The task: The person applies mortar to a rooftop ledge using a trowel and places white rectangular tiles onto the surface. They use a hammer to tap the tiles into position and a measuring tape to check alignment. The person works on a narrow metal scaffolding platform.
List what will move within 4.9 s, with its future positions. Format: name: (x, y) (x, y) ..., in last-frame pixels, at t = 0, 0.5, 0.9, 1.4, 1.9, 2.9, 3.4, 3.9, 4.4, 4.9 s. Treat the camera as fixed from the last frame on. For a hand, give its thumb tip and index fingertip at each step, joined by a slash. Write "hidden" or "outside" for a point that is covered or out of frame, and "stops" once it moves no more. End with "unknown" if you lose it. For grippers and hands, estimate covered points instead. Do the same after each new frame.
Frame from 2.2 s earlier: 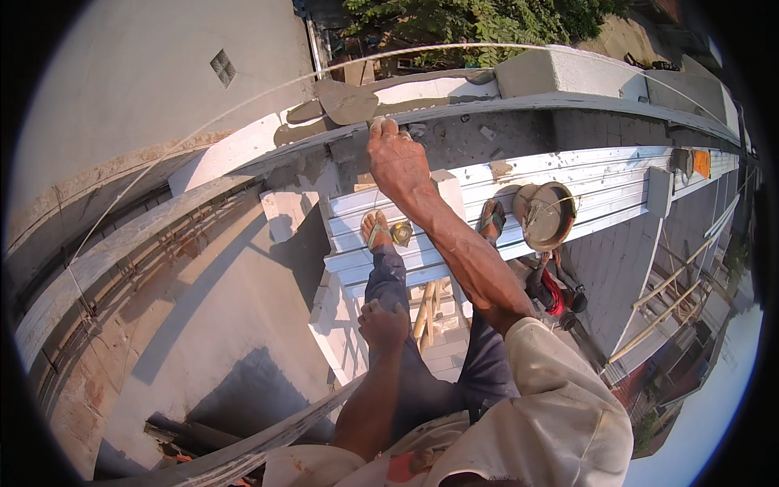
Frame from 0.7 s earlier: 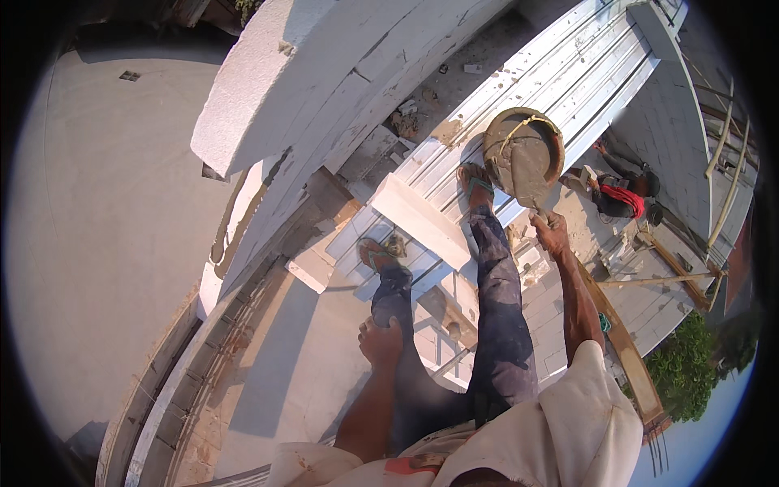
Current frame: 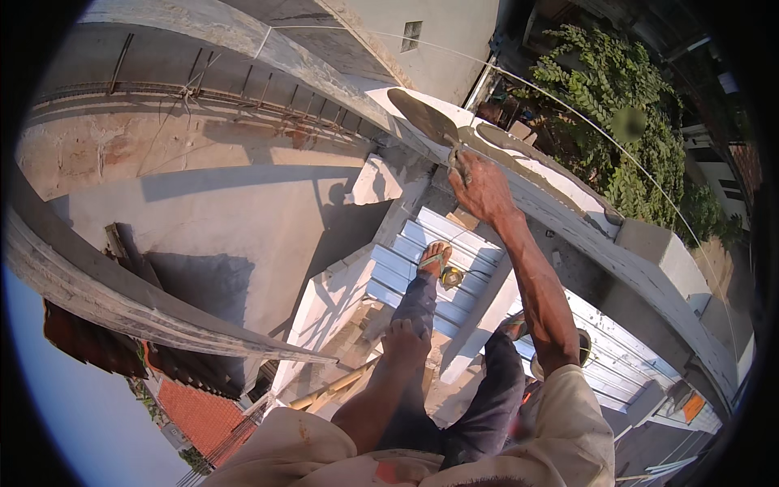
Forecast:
mortar trowel with wooden handle: (431, 123) (411, 92) (426, 119) (523, 176) (547, 375) (545, 350) (455, 119) (420, 98) (412, 132) (512, 278)
left hand: (424, 334)/(406, 321) (420, 334)/(402, 323) (420, 333)/(403, 322) (420, 330)/(403, 318) (431, 325)/(418, 307) (439, 325)/(422, 306) (429, 333)/(414, 324) (424, 334)/(408, 322) (424, 342)/(406, 328) (423, 336)/(406, 321)
right hand: (453, 176)/(459, 163) (425, 114)/(429, 109) (452, 167)/(453, 137) (520, 223)/(530, 210) (527, 386)/(526, 390) (531, 376)/(527, 381) (469, 171)/(472, 160) (438, 124)/(437, 113) (428, 174)/(432, 167) (501, 305)/(509, 300)

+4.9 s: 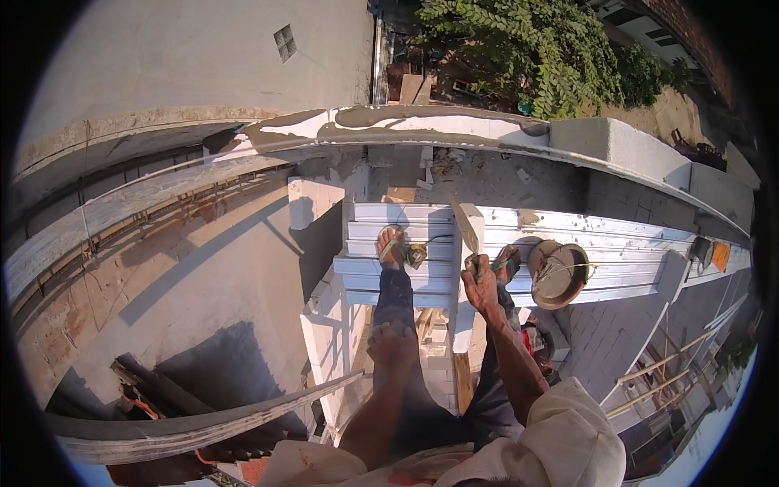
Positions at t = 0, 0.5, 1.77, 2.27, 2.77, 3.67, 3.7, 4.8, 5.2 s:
mortar trowel with wooden handle: (467, 234) (549, 313) (499, 198) (546, 173) (574, 257) (546, 282) stops
long white concrete block: (464, 286) (464, 286) (464, 286) (464, 286) (464, 286) (464, 286) (464, 286) (436, 260) (415, 187)
left hand: (407, 332)/(385, 325) (411, 323)/(389, 313) (410, 314)/(388, 303) (407, 314)/(387, 305) (410, 313)/(389, 301) (402, 319)/(384, 306) (399, 320)/(382, 307) (391, 279)/(420, 268) (394, 233)/(436, 208)
right hand: (465, 269)/(473, 259) (544, 315)/(544, 319) (499, 246)/(496, 250) (565, 204)/(558, 219) (595, 303)/(578, 312) (442, 298)/(480, 280) (443, 297)/(480, 280) (438, 350)/(475, 316) (444, 307)/(466, 203)

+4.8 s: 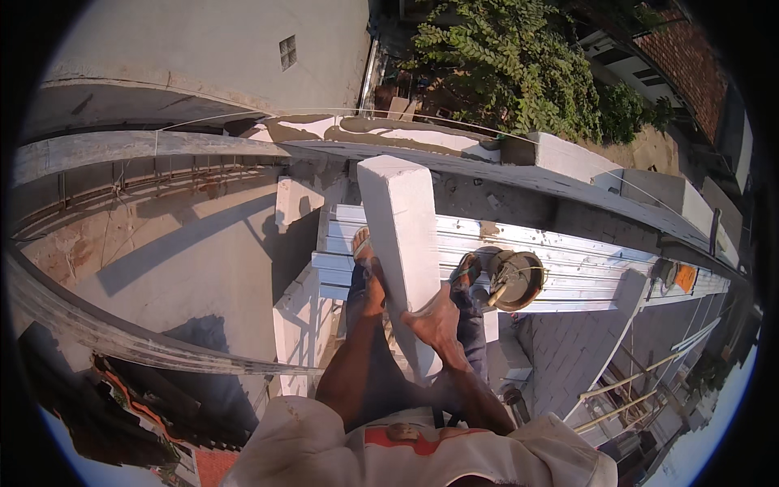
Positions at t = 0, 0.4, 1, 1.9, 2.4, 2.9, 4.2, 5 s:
long white concrete block: (405, 250) (393, 184) (373, 138) (366, 130) (370, 138) (363, 133) (386, 133) (372, 125)
left hand: (367, 261)/(392, 257) (373, 218)/(408, 203) (365, 161)/(389, 148) (312, 173)/(315, 167) (124, 84)/(97, 95) (131, 71)/(95, 80) (115, 106)/(99, 94) (187, 114)/(152, 101)
right hand: (404, 314)/(436, 289) (409, 258)/(425, 178) (402, 182)/(358, 104) (386, 163)/(346, 99) (391, 167)/(341, 104) (370, 150)/(326, 97) (377, 130)/(347, 98) (394, 133)/(353, 90)

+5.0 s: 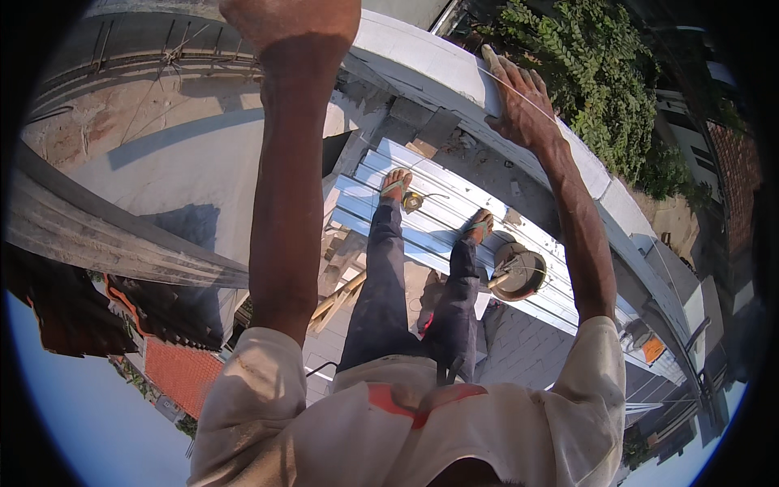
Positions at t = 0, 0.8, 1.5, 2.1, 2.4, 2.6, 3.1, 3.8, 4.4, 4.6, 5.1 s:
claw hammer with wooden handle: (697, 336) (697, 336) (696, 322) (569, 296) (555, 220) (558, 214) (555, 214) (536, 225) (542, 234) (537, 255) (588, 186)
left hand: outside (394, 256)/(389, 243) (462, 195)/(463, 167) (519, 144)/(560, 116) (517, 129)/(555, 113) (519, 128)/(555, 114) (522, 126)/(556, 113) (519, 130)/(555, 116) (514, 131)/(559, 115) (484, 107)/(528, 83) (478, 104)/(512, 82)
right hand: (500, 109)/(489, 55) (599, 342)/(585, 352) (692, 336)/(697, 328) (564, 297)/(573, 282) (550, 217)/(548, 218) (552, 211)/(553, 210) (550, 212)/(551, 210) (529, 240)/(539, 218) (534, 251)/(539, 236) (530, 272)/(533, 269) (578, 212)/(582, 203)

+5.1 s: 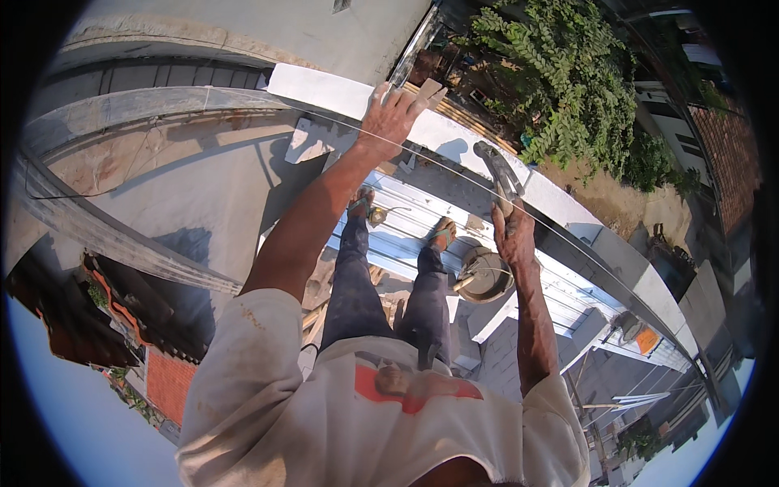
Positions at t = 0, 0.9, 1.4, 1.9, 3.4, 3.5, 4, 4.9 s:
mortar trowel with wooden handle: (471, 279) (471, 279) (471, 279) (471, 279) (471, 279) (471, 279) (471, 279) (462, 293)
claw hammer with wooden handle: (502, 183) (524, 186) (526, 308) (648, 297) hidden hidden hidden hidden
short white concrete block: (452, 308) (452, 308) (452, 308) (452, 308) (449, 306) (448, 308) (452, 316) (483, 288)
left hand: (396, 125)/(422, 100) (393, 128)/(421, 101) (394, 150)/(408, 106) (357, 253)/(349, 240) (349, 250)/(364, 227) (356, 247)/(370, 227) (429, 294)/(430, 273) (453, 285)/(472, 262)
right hand: (496, 208)/(502, 199) (513, 206)/(520, 204) (516, 325)/(516, 319) (641, 317)/(655, 310) (442, 296)/(430, 298) (438, 303)/(426, 305) (433, 339)/(433, 323) (445, 310)/(447, 307)

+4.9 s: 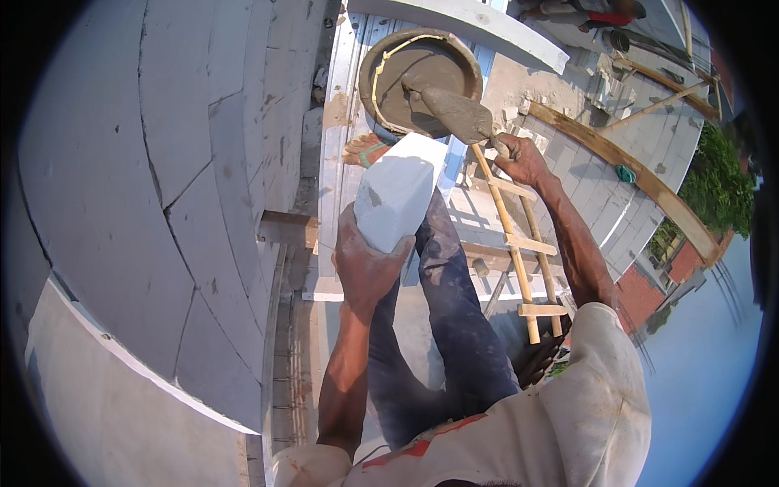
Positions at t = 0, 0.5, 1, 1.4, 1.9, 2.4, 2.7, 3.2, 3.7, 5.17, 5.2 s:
mortar trowel with wooden handle: (465, 119) (467, 133) (460, 136) (459, 104) hidden hidden hidden hidden hidden hidden hidden
short white concrete block: (398, 191) (415, 172) (415, 167) (397, 178) (330, 381) (336, 474) (338, 467) (312, 436) (297, 439) (308, 430) (315, 428)
left hand: (409, 240)/(358, 202) (428, 208)/(386, 168) (435, 199)/(387, 159) (421, 230)/(357, 196) (356, 390)/(301, 379) (357, 434)/(340, 429) (347, 432)/(324, 441) (321, 402)/(320, 373) (306, 412)/(300, 391) stops
right hand: (497, 159)/(495, 145) (513, 175)/(508, 155) (502, 178)/(501, 161) (488, 148)/(490, 129) (389, 431)/(310, 449) (337, 443)/(298, 465) (344, 433)/(304, 431) (311, 423)/(285, 421) (306, 429)/(281, 435) (305, 443)/(299, 446) (307, 441)/(302, 442)

